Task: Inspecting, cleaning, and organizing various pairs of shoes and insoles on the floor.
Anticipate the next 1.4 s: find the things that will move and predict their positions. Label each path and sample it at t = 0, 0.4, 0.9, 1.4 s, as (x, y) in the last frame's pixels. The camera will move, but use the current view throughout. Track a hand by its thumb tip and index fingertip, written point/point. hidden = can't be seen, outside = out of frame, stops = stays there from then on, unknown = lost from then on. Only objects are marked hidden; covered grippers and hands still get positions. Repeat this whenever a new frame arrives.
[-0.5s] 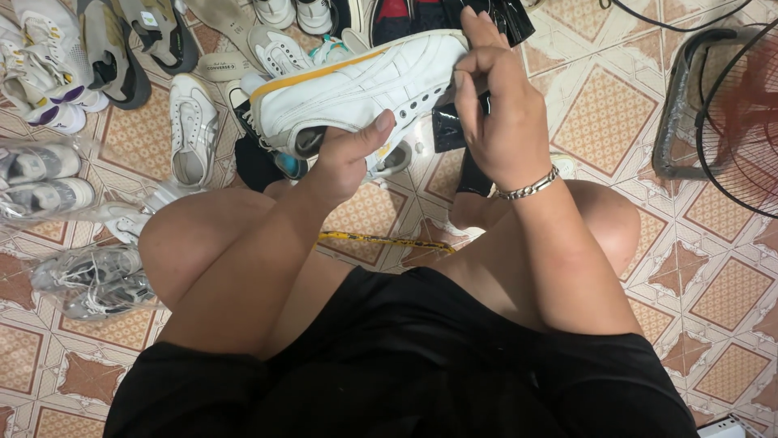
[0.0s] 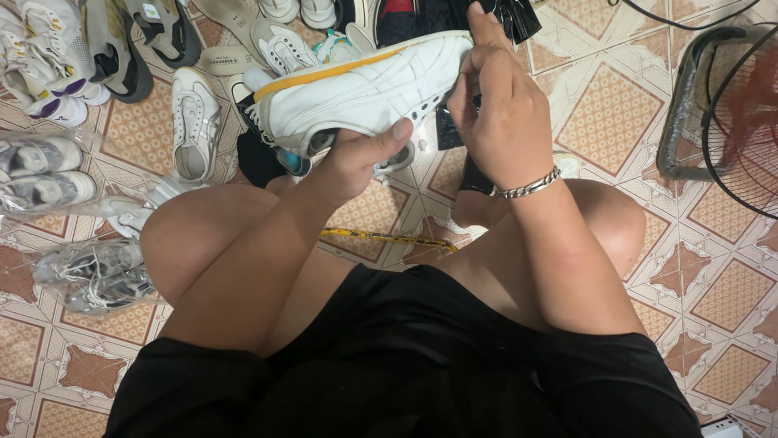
left hand: (403, 127)/(416, 78) (400, 124)/(414, 79) (384, 111)/(399, 74) (377, 110)/(393, 73)
right hand: (464, 71)/(476, 66) (468, 76)/(481, 69) (470, 65)/(496, 54) (464, 69)/(497, 39)

